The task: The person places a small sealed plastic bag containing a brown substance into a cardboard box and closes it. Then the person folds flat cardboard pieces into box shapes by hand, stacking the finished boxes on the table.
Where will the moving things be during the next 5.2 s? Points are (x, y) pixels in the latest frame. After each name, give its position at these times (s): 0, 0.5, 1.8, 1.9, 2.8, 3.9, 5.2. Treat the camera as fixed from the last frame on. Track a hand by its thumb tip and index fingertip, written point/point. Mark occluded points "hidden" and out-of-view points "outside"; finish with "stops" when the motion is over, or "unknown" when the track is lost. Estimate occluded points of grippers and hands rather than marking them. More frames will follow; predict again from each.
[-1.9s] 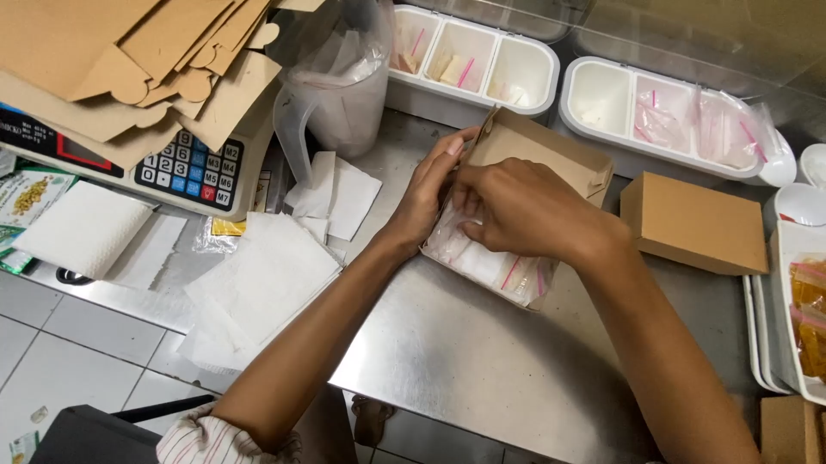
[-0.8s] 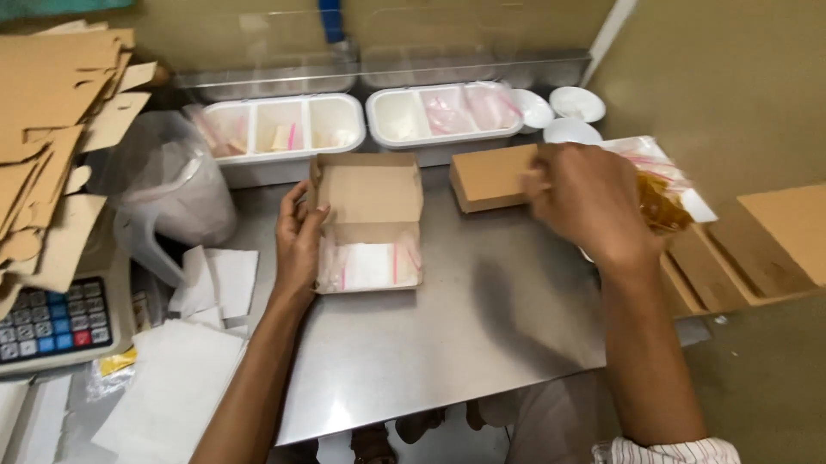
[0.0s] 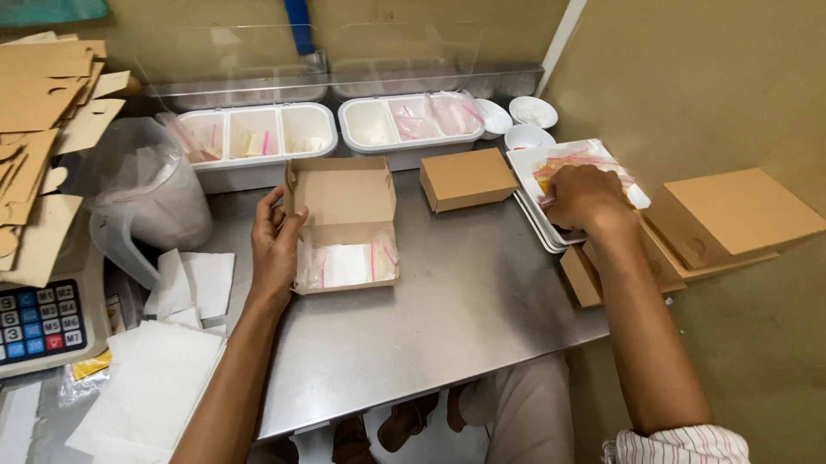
small zip bag of brown sauce: (565, 196) (541, 194) (388, 194) (387, 194) (386, 196) (378, 215) (365, 261)
left hand: (303, 209)/(284, 186) (294, 206)/(279, 179) (367, 195)/(363, 178) (364, 195)/(361, 175) (369, 196)/(356, 174) (351, 196)/(356, 201) (300, 181)/(294, 170)
right hand: (553, 211)/(554, 205) (561, 171)/(533, 169) (401, 183)/(394, 169) (401, 184)/(395, 169) (404, 180)/(405, 168) (396, 196)/(394, 181) (389, 205)/(392, 216)

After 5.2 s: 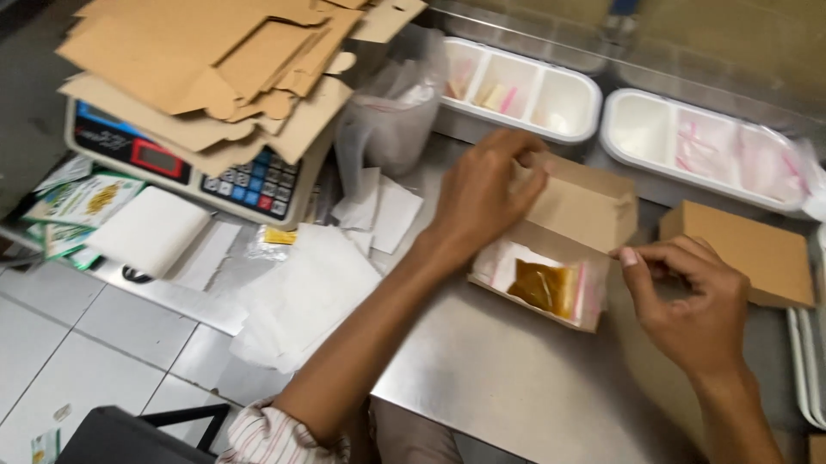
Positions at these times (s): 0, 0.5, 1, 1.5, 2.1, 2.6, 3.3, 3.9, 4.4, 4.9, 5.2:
brown cardboard box with hinged lid: (555, 245) (561, 241) (560, 240) (561, 238) (545, 276) (530, 267) (518, 254) (511, 256) (508, 253) (524, 247) (519, 252)
left hand: (542, 170)/(542, 154) (553, 163)/(517, 130) (530, 149)/(508, 144) (495, 116)/(519, 120) (481, 267)/(477, 217) (501, 293)/(452, 240) (536, 380)/(458, 232) (530, 354)/(471, 228) (525, 337)/(453, 225) (522, 334)/(449, 221) (524, 339)/(453, 228)
right hand: (628, 249)/(622, 262) (584, 281)/(584, 303) (612, 286)/(599, 284) (680, 234)/(687, 241) (619, 319)/(591, 268) (580, 314)/(566, 245) (562, 286)/(553, 233) (565, 289)/(552, 240) (571, 296)/(549, 242) (596, 279)/(554, 253) (576, 293)/(545, 249)

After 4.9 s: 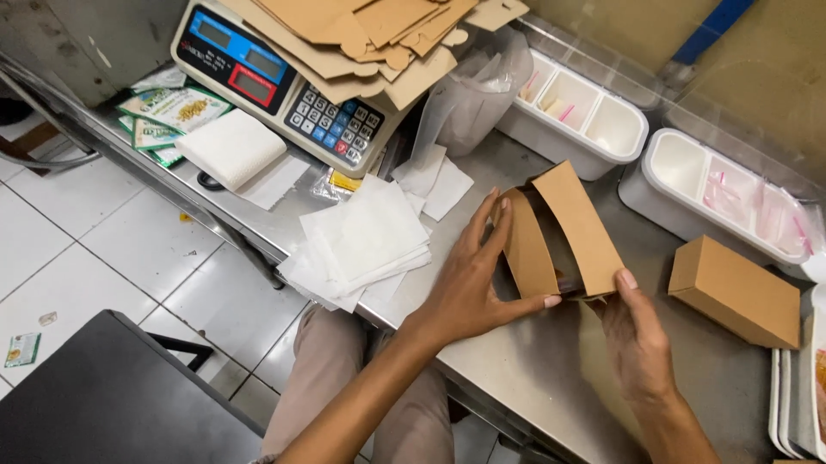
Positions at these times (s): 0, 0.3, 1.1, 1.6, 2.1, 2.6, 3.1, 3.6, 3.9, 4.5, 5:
brown cardboard box with hinged lid: (560, 240) (556, 242) (549, 242) (556, 247) (555, 248) (575, 250) (744, 269) (704, 356) (703, 350) (736, 354) (729, 353)
left hand: (552, 305)/(508, 195) (554, 309)/(517, 199) (545, 279)/(491, 209) (562, 305)/(553, 221) (559, 301)/(558, 250) (572, 288)/(595, 213) (741, 303)/(795, 229) (692, 367)/(766, 312) (681, 348)/(737, 321) (703, 353)/(749, 325) (688, 356)/(735, 319)
right hand: (624, 274)/(586, 250) (605, 281)/(580, 244) (580, 287)/(578, 239) (603, 288)/(607, 238) (598, 288)/(581, 238) (533, 353)/(526, 362) (538, 349)/(554, 361) (523, 367)/(546, 380) (546, 366)/(568, 375) (552, 361)/(574, 374) (546, 360)/(559, 371)

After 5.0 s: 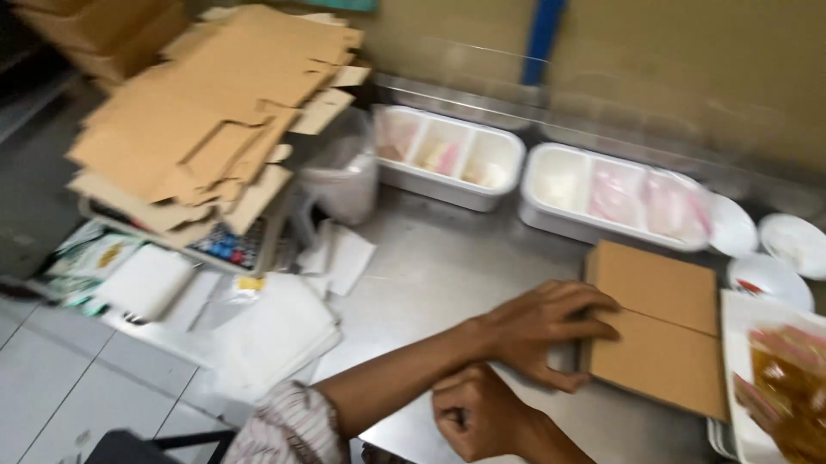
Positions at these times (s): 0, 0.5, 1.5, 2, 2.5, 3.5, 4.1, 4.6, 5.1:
flat die-cut cardboard box blank: (213, 103) (213, 103) (198, 102) (165, 105) outside (439, 378) (420, 373) (404, 357) (415, 358)
left hand: (589, 380)/(617, 337) (584, 383)/(610, 339) (341, 90)/(289, 56) (249, 32)/(249, 69) outside (420, 396)/(422, 372) (425, 366)/(434, 314) (464, 432)/(487, 366) (450, 442)/(476, 406)
right hand: (450, 417)/(459, 428) (419, 397)/(447, 412) (540, 296)/(556, 261) (541, 305)/(536, 275) (509, 340)/(505, 308) (528, 441)/(541, 410) (533, 458)/(540, 402) (468, 440)/(483, 396) (524, 387)/(536, 395)

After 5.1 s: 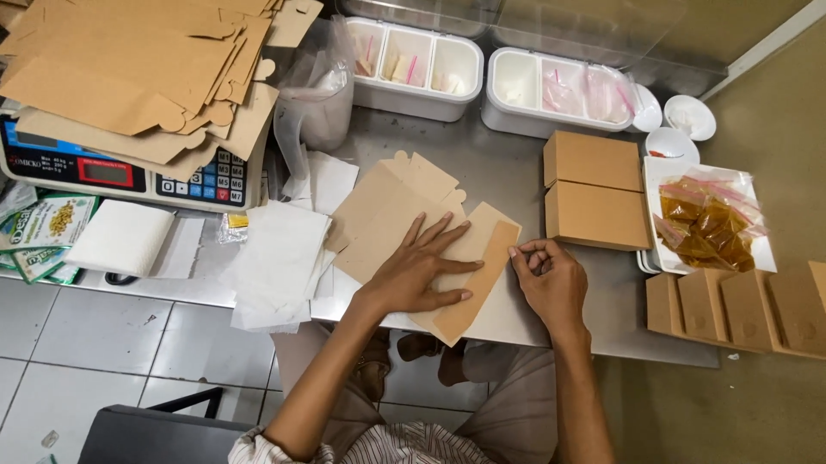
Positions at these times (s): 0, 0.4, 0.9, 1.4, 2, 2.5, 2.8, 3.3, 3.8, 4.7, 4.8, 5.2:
flat die-cut cardboard box blank: (426, 245) (424, 243) (423, 245) (423, 244) (427, 247) (426, 250) (427, 247) (425, 249) (425, 246) (455, 260) (497, 271) (447, 265)
left hand: (469, 299)/(482, 270) (469, 293)/(480, 268) (468, 292)/(482, 272) (468, 293)/(479, 270) (471, 297)/(480, 270) (471, 299)/(479, 271) (471, 299)/(479, 270) (471, 297)/(476, 269) (471, 294)/(477, 267) (457, 269)/(464, 242) (441, 300)/(441, 262) (473, 314)/(483, 293)
right hand: (512, 252)/(521, 256) (480, 300)/(508, 256) (509, 261)/(519, 259) (490, 282)/(508, 279) (495, 293)/(503, 290) (501, 273)/(515, 269) (478, 313)/(496, 293) (505, 266)/(518, 250) (479, 305)/(505, 266) (523, 302)/(506, 289) (568, 300)/(550, 280) (544, 286)/(560, 275)

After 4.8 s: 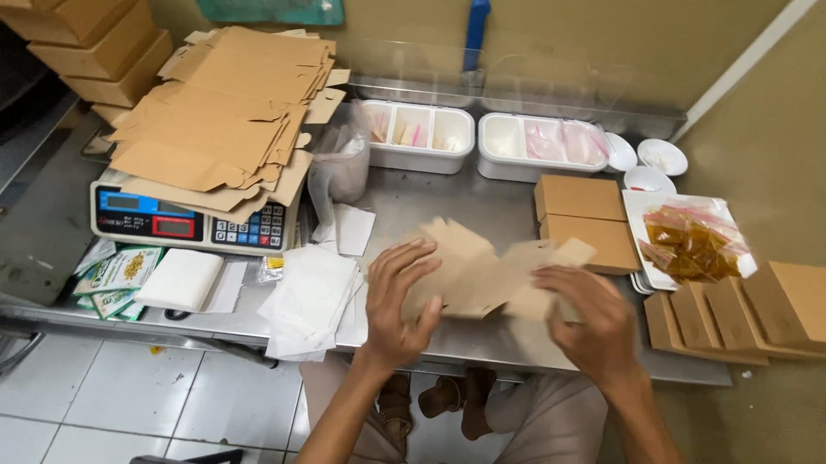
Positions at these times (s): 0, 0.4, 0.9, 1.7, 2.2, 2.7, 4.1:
flat die-cut cardboard box blank: (488, 277) (449, 280) (437, 305) (432, 288) stops
left hand: (440, 297)/(439, 267) (468, 308)/(474, 290) (484, 317)/(474, 274) (487, 324)/(486, 276) (486, 316)/(492, 292) stops
right hand: (556, 305)/(536, 286) (537, 299)/(551, 289) (529, 310)/(527, 301) (513, 286)/(524, 280) (497, 329)/(517, 296) (493, 334)/(512, 302) (511, 298)/(523, 275)

